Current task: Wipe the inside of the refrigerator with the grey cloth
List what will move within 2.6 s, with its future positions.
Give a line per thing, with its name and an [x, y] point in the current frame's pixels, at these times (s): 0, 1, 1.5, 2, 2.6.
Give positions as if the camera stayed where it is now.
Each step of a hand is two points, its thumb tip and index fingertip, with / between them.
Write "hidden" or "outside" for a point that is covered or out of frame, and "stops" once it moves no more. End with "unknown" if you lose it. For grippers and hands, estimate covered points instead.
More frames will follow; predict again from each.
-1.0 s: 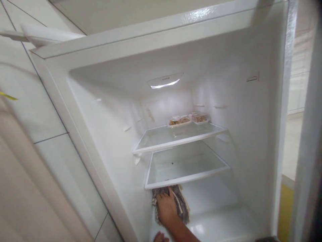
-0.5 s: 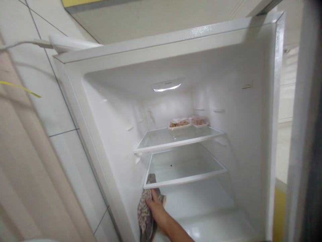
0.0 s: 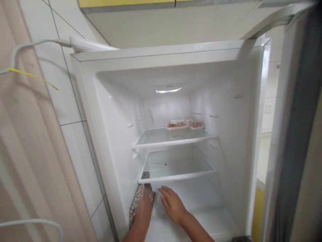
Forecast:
grey patterned cloth: [140, 199] [149, 169] [150, 167] [145, 182] [137, 211]
left hand: [156, 199]/[158, 187] [154, 172]/[157, 166] [155, 170]/[159, 165] unknown
right hand: [163, 198]/[159, 191] [206, 214]/[200, 203] unknown

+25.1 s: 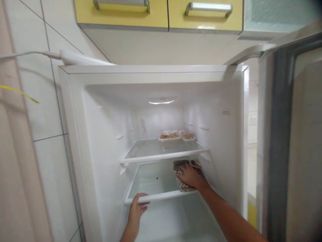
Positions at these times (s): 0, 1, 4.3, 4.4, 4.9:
grey patterned cloth: [187, 175] [187, 169] [149, 184] [147, 185] [175, 186]
left hand: [140, 194]/[145, 197] [139, 194]/[146, 197] [140, 193]/[147, 197] [140, 193]/[147, 197] [137, 195]/[146, 205]
right hand: [178, 175]/[179, 168] [180, 171]/[181, 164] [145, 186]/[146, 178] [140, 190]/[140, 182] [180, 198]/[170, 188]

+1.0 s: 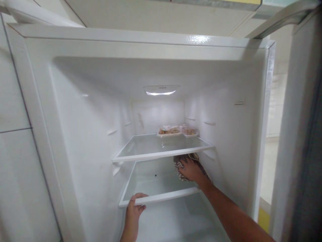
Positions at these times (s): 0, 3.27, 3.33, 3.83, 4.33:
grey patterned cloth: [187, 167] [146, 183] [144, 185] [175, 185] [209, 172]
left hand: [135, 195]/[143, 198] [136, 193]/[144, 197] [136, 193]/[144, 197] [132, 197]/[142, 206] [133, 193]/[139, 208]
right hand: [179, 169]/[180, 161] [142, 186]/[143, 176] [136, 191]/[136, 181] [181, 199]/[169, 188] [201, 187]/[190, 178]

